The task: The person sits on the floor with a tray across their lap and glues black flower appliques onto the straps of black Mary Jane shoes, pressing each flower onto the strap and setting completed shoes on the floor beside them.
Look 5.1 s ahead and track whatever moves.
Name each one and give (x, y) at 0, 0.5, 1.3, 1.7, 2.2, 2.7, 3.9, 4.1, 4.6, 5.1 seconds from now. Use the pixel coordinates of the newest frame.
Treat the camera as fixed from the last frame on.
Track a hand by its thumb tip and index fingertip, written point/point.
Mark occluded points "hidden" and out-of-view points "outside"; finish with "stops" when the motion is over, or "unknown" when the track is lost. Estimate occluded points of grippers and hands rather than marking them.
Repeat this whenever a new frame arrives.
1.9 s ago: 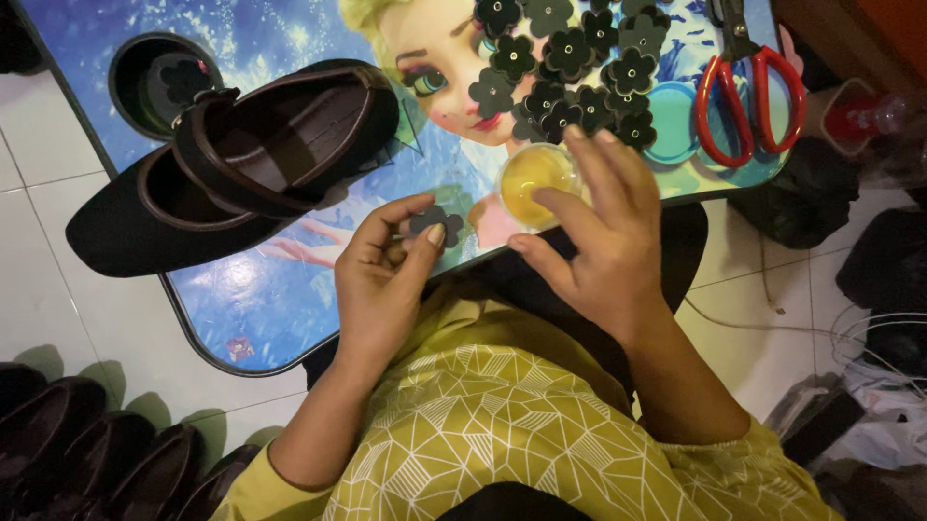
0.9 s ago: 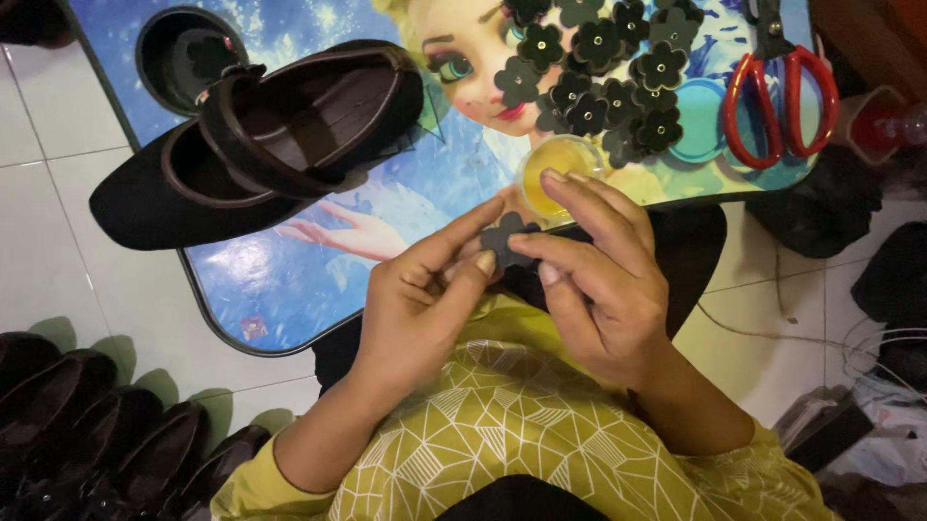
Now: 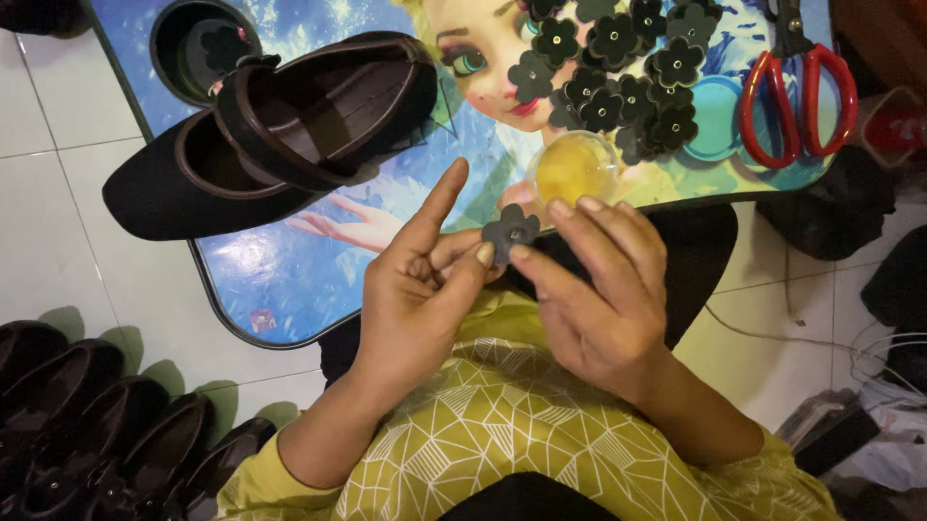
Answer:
black Mary Jane shoe: (275, 136) (275, 136) (275, 136) (275, 136) (287, 209) (293, 217) (308, 231) (316, 220) (314, 193) (305, 205)
black flower applique: (511, 233) (510, 236) (489, 263) (421, 219) (331, 249) (354, 248) (353, 260) (368, 259) hidden hidden
left hand: (486, 254)/(458, 166) (483, 256)/(451, 166) (454, 273)/(446, 184) (307, 209)/(236, 178) (315, 272)/(284, 236) (328, 277)/(301, 244) (346, 276)/(317, 270) (360, 267)/(326, 264) (376, 235)/(333, 260) (363, 261)/(335, 234)
right hand: (548, 277)/(522, 248) (541, 270)/(517, 246) (521, 255)/(522, 248) (451, 214)/(463, 134) (360, 236)/(331, 142) (378, 242)/(351, 156) (376, 262)/(352, 181) (403, 271)/(396, 169) (533, 257)/(576, 174) (764, 66)/outside

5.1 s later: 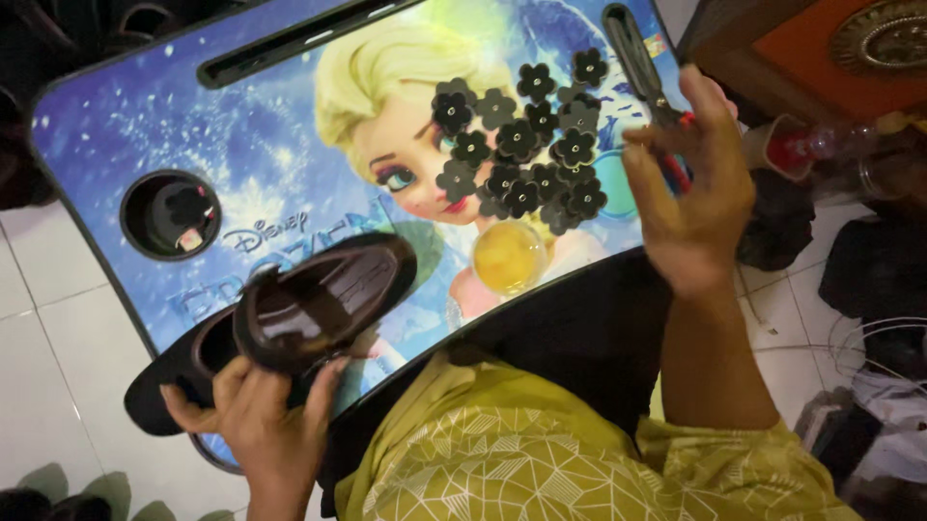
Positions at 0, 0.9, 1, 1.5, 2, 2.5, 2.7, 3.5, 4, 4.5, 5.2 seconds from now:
black flower applique: (536, 81) (553, 68) (575, 120) (485, 338) (458, 330) (460, 317) (459, 315) (483, 325) (476, 328) (476, 331) (450, 365)
left hand: (337, 370)/(307, 351) (375, 416)/(378, 407) (425, 405)/(433, 392) (483, 339)/(474, 305) (448, 337)/(441, 307) (443, 330)/(431, 287) (438, 331)/(427, 285) (453, 345)/(430, 284) (445, 346)/(420, 285) (442, 352)/(420, 292) (407, 380)/(394, 313)
right hand: (632, 153)/(694, 84) (567, 83)/(589, 36) (601, 147)/(656, 97) (512, 366)/(527, 318) (484, 311)/(499, 266) (501, 321)/(533, 289) (510, 342)/(537, 310) (513, 355)/(486, 341) (510, 356)/(483, 341) (515, 363)/(483, 346) (469, 368)/(459, 362)

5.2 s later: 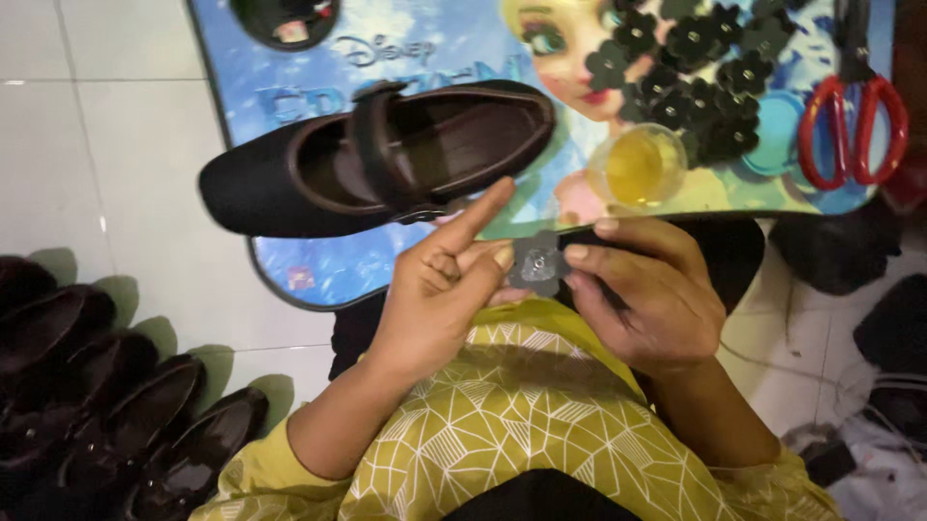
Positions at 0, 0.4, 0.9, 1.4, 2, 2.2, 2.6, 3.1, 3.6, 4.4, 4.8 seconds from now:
black Mary Jane shoe: (377, 159) (377, 159) (383, 149) (378, 139) (373, 140) (371, 140) (371, 140) (375, 146) (374, 155) stops
black flower applique: (419, 216) (419, 216) (415, 194) (417, 182) (412, 182) (410, 182) (408, 183) (412, 207) (413, 213) stops
black flower applique: (537, 262) (480, 216) (400, 146) (389, 130) (388, 129) (387, 129) (386, 128) (391, 181) (376, 189) (388, 187) (388, 187)
black flower applique: hidden hidden hidden hidden hidden hidden hidden hidden hidden (771, 36) (596, 257)
left hand: (505, 257)/(505, 186) (370, 227)/(354, 198) (293, 98)/(302, 30) (355, 117)/outside (363, 125)/outside (362, 124)/outside (359, 128)/outside (380, 179)/(304, 43) (383, 194)/(324, 100) (360, 198)/(240, 95) (554, 246)/(582, 249)
right hand: (577, 264)/(586, 249) (507, 215)/(541, 114) (426, 134)/(420, 2) (413, 111)/outside (403, 102)/outside (403, 100)/outside (399, 102)/outside (491, 209)/(527, 67) (776, 79)/outside (747, 38)/outside (636, 316)/(657, 315)

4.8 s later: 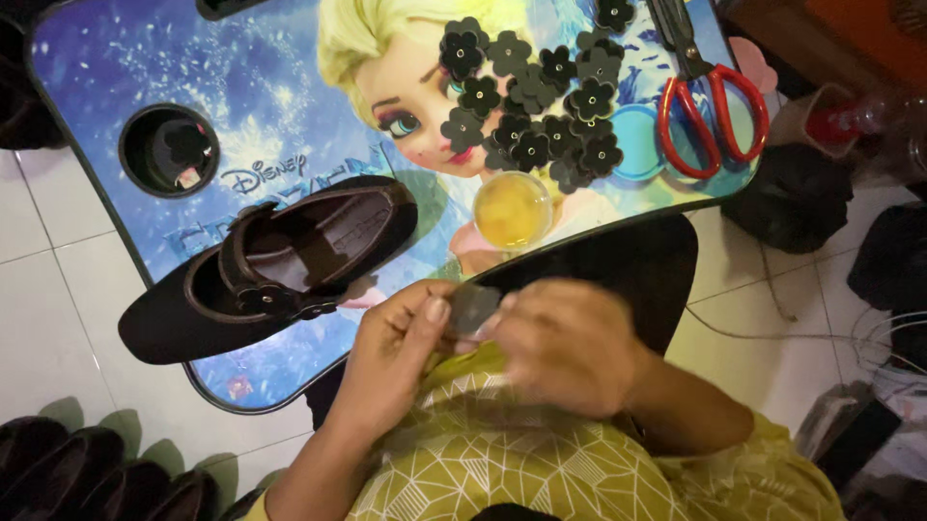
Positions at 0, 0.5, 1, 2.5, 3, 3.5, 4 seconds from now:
black flower applique: (471, 310) (425, 314) (431, 298) (455, 302) (457, 302) (427, 335) (344, 368)
left hand: (440, 306)/(472, 300) (419, 305)/(425, 292) (421, 300)/(429, 278) (435, 318)/(415, 249) (431, 322)/(406, 253) (394, 352)/(381, 272) (289, 375)/(314, 316)
right hand: (507, 359)/(522, 355) (496, 277)/(514, 223) (502, 284)/(531, 238) (494, 314)/(465, 295) (482, 327)/(449, 308) (445, 312)/(429, 296) (368, 343)/(337, 317)

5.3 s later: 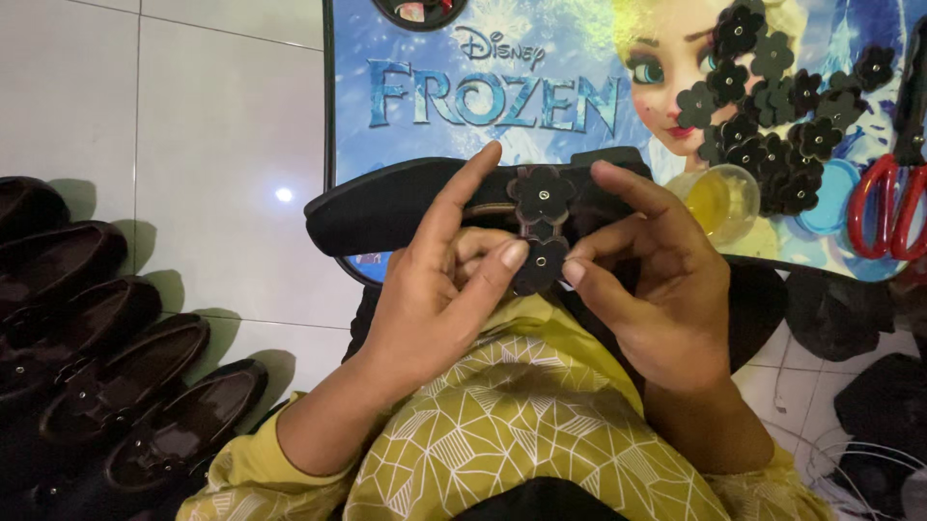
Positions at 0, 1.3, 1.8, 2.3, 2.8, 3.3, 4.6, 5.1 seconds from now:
black Mary Jane shoe: (485, 210) (485, 215) (485, 208) (491, 153) stops
black flower applique: (540, 263) (531, 265) (536, 258) (508, 187) (520, 186) (517, 182) (502, 182) (499, 180)
left hand: (516, 254)/(485, 150) (526, 259)/(507, 181) (531, 251)/(513, 191) (488, 136)/(480, 63) (510, 185)/(490, 79) (510, 179)/(484, 81) (513, 198)/(459, 44) (514, 194)/(459, 32)
right hand: (570, 270)/(607, 173) (668, 269)/(871, 239) (540, 288)/(676, 170) (527, 229)/(680, 99) (549, 190)/(660, 74) (540, 182)/(652, 62) (561, 180)/(663, 56) (497, 213)/(532, 132)

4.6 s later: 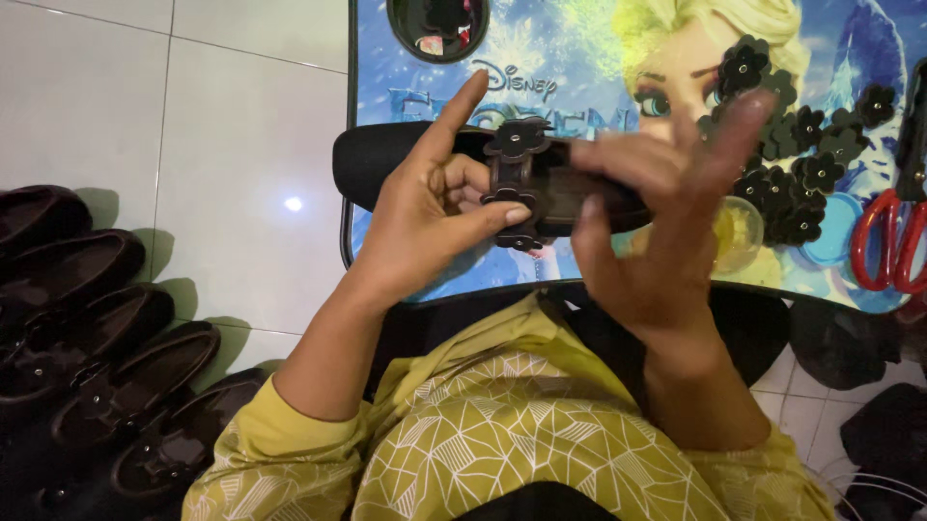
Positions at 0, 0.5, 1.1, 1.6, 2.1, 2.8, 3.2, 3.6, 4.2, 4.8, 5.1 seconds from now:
black Mary Jane shoe: (504, 177) (502, 180) (502, 180) (504, 176) (472, 189) (493, 154) (487, 156) (491, 144) (450, 179) outside outside
black flower applique: (510, 204) (508, 202) (513, 199) (514, 199) hidden hidden (498, 133) (506, 120) (326, 320) (166, 498) outside
left hand: (520, 220)/(475, 78) (521, 215)/(475, 69) (519, 205)/(491, 84) (522, 210)/(460, 79) (522, 105)/outside (459, 145)/(483, 56) (462, 179)/(371, 67) (453, 186)/(389, 80) (331, 117)/(286, 69) outside outside
right hand: (566, 205)/(658, 101) (504, 233)/(539, 159) (508, 250)/(566, 147) (531, 154)/(513, 82) (570, 246)/(732, 155) (510, 158)/(570, 88) (514, 205)/(676, 140) (521, 182)/(643, 110) (472, 342)/(463, 318) (371, 343)/(301, 327) (387, 274)/(345, 235)

